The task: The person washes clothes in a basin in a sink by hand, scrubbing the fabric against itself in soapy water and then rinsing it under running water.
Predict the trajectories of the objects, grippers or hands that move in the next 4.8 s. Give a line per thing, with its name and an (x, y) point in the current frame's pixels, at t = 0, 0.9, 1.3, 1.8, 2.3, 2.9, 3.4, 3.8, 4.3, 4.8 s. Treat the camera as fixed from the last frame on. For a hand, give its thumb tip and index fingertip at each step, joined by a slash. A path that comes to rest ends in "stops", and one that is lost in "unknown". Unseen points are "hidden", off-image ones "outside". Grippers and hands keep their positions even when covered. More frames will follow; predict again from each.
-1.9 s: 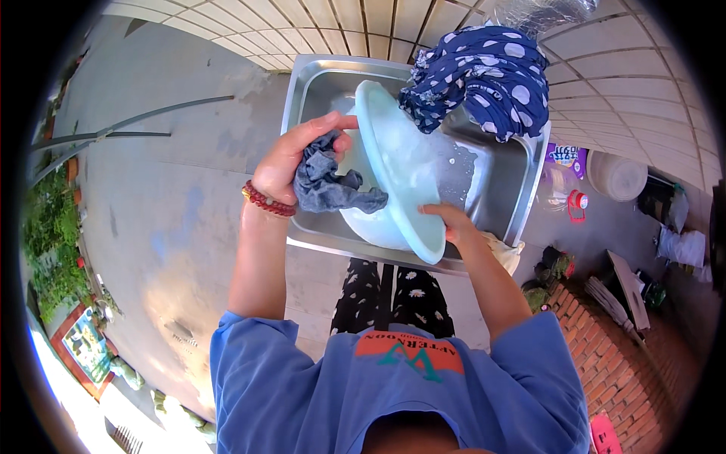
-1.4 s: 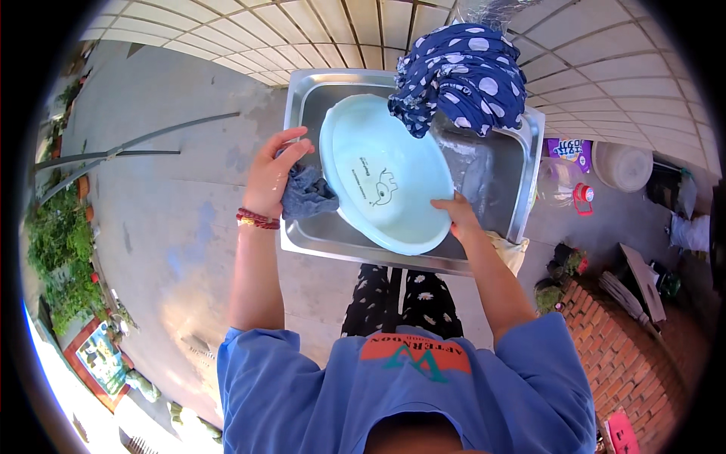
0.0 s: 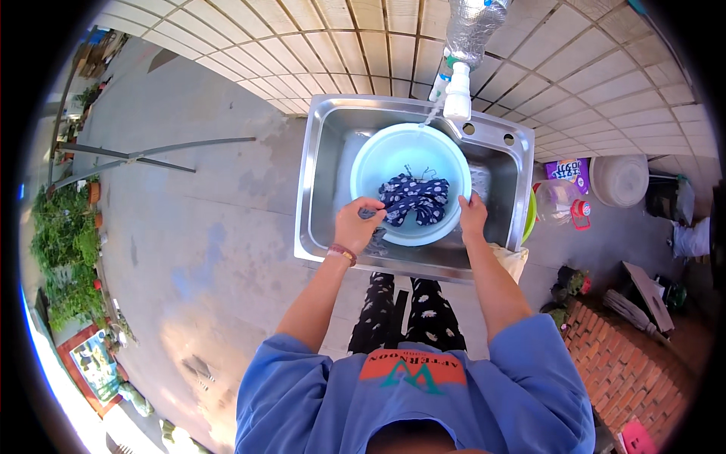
small grey-blue cloth: (371, 221) (452, 167) (439, 173) (397, 212) (380, 218) (330, 256) (318, 242) (314, 234) (312, 249) (326, 237)
white plastic tap handle: (457, 107) (438, 106) (448, 107) (457, 106) stops
left hand: (383, 213)/(380, 206) (457, 99)/(464, 116) (444, 112)/(450, 125) (382, 177)/(387, 184) (361, 191)/(372, 188) (307, 200)/(321, 215) (291, 201)/(301, 215) (285, 209)/(298, 219) (268, 229)/(276, 236) (322, 237)/(298, 229)
right hand: (459, 196)/(465, 199) (458, 182)/(464, 183) (457, 182)/(464, 184) (438, 202)/(434, 204) (384, 197)/(381, 191) (321, 265)/(323, 253) (318, 251)/(320, 235) (309, 251)/(316, 236) (329, 239)/(337, 239) (347, 238)/(350, 227)

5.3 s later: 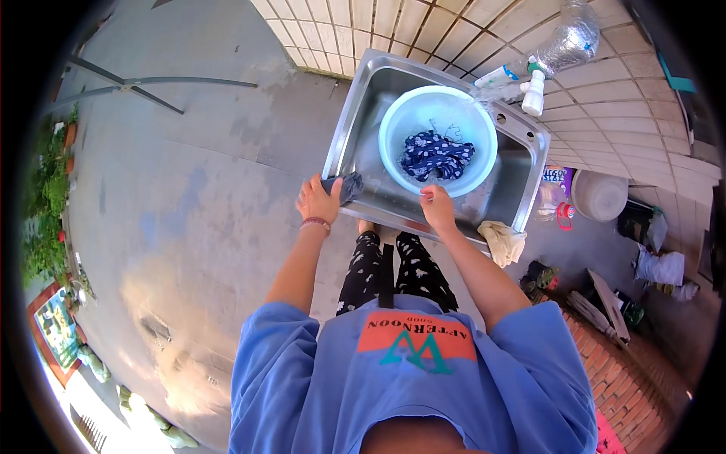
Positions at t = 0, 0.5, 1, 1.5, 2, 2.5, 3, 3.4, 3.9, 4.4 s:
light blue plastic basin: (438, 142) (438, 142) (433, 145) (427, 160) (428, 154) stops
navy polka-dot garment: (436, 157) (436, 157) (436, 157) (434, 152) (424, 145) (485, 128) (423, 155) (423, 158) (424, 160) (418, 149)
left hand: (338, 183)/(315, 172) (384, 180)/(375, 171) (386, 170)/(380, 171) (381, 173)/(368, 174) (387, 162)/(370, 148) (440, 157)/(433, 161) (406, 146)/(381, 137) (404, 129)/(409, 138) (405, 129)/(404, 138) (400, 122)/(416, 131)
right hand: (421, 197)/(424, 192) (479, 174)/(484, 170) (456, 155)/(461, 140) (453, 146)/(463, 144) (445, 146)/(449, 134) (511, 120)/(509, 106) (436, 146)/(456, 131) (430, 155)/(432, 138) (442, 132)/(441, 137) (427, 158)/(424, 150)

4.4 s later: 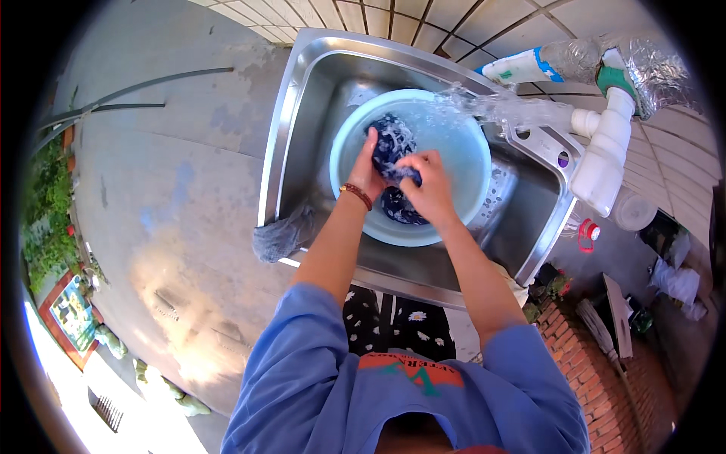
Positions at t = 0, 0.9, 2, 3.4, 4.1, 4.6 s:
navy polka-dot garment: (396, 165) (405, 162) (391, 170) (406, 158) (402, 183) (428, 190)
left hand: (369, 128)/(398, 134) (380, 131)/(389, 137) (365, 127)/(401, 141) (374, 135)/(359, 127) (378, 150)/(394, 149) (401, 204)/(402, 177)
right hand: (408, 180)/(404, 168) (416, 159)/(418, 150) (367, 214)/(378, 212) (430, 148)/(444, 142) (401, 151)/(409, 157) (436, 149)/(429, 151)

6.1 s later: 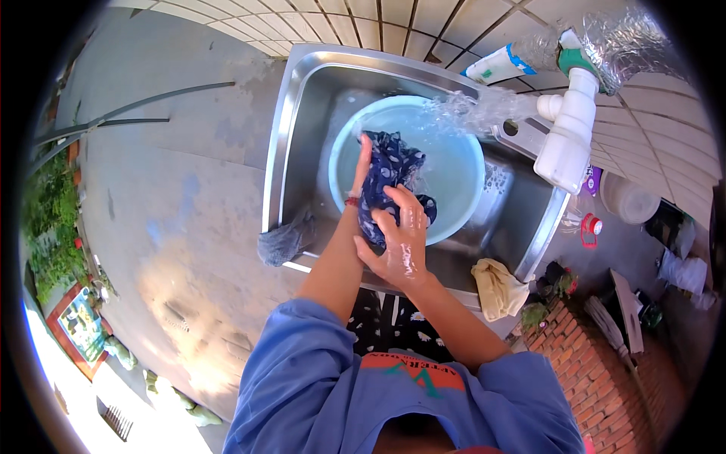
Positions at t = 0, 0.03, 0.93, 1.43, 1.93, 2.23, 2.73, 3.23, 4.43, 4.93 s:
navy polka-dot garment: (389, 179) (390, 180) (389, 169) (397, 178) (389, 175) (395, 187) (394, 169) (400, 161) (405, 184) (407, 176)
left hand: (370, 140)/(403, 145) (369, 140)/(408, 147) (368, 127)/(407, 141) (367, 145)/(368, 149) (371, 132)/(406, 142) (401, 148)/(400, 149) (380, 163)/(361, 153) (388, 146)/(397, 148) (389, 161)/(369, 154) unknown
right hand: (387, 214)/(387, 202) (376, 223)/(378, 213) (391, 201)/(397, 191) (424, 157)/(431, 151) (385, 210)/(386, 200) (410, 169)/(409, 170) (415, 149)/(424, 131) (379, 172)/(386, 173) (430, 168)/(437, 148) (432, 188)/(439, 180)

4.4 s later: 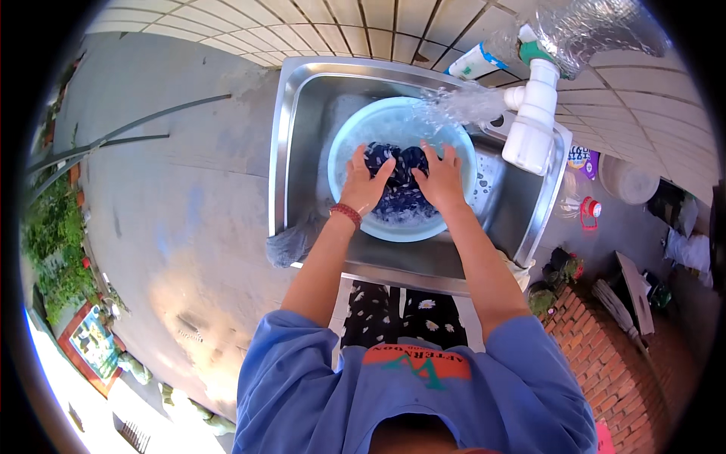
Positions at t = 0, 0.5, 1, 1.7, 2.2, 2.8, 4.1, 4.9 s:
navy polka-dot garment: (400, 182) (402, 173) (411, 174) (405, 170) (394, 173) (391, 183) (405, 149) (466, 210)
right hand: (424, 164)/(429, 145) (427, 183)/(433, 175) (433, 173)/(442, 158) (367, 205)/(381, 206) (415, 165)/(421, 151) (402, 149)/(400, 155) (411, 181)/(413, 160) (513, 291)/(510, 236)

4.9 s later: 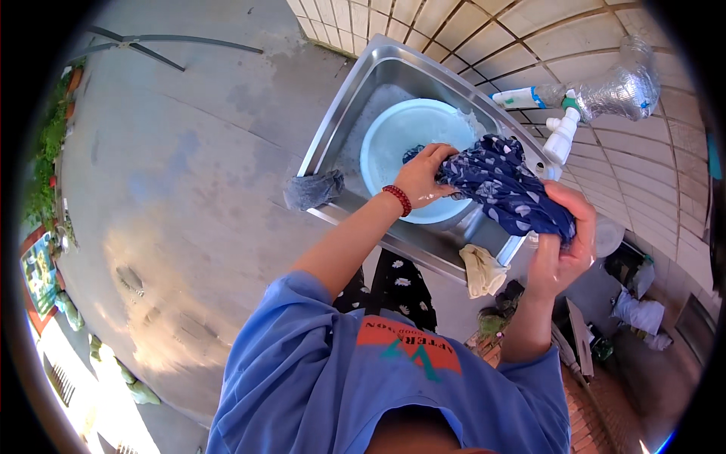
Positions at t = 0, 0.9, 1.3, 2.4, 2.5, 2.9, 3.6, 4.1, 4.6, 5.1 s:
navy polka-dot garment: (501, 185) (419, 169) (455, 181) (436, 161) (462, 173) (455, 165) (445, 164) (512, 202) (483, 185) (453, 163)
small grey-blue cloth: (313, 190) (313, 190) (313, 190) (313, 190) (313, 190) (325, 187) (327, 183) (400, 155) (400, 155) hidden
left hand: (453, 192)/(454, 154) (406, 154)/(404, 139) (446, 154)/(437, 148) (381, 173)/(382, 169) (375, 177)/(374, 171) (323, 201)/(318, 183) (310, 190)/(314, 182) (465, 220)/(469, 142) (481, 182)/(484, 152) (437, 140)/(447, 132)
right hand: (544, 225)/(553, 182) (426, 164)/(434, 153) (476, 174)/(464, 163) (461, 175)/(475, 147) (482, 199)/(502, 161) (479, 190)/(497, 160) (487, 186)/(487, 158) (547, 279)/(593, 213) (498, 201)/(479, 191) (505, 148)/(471, 129)

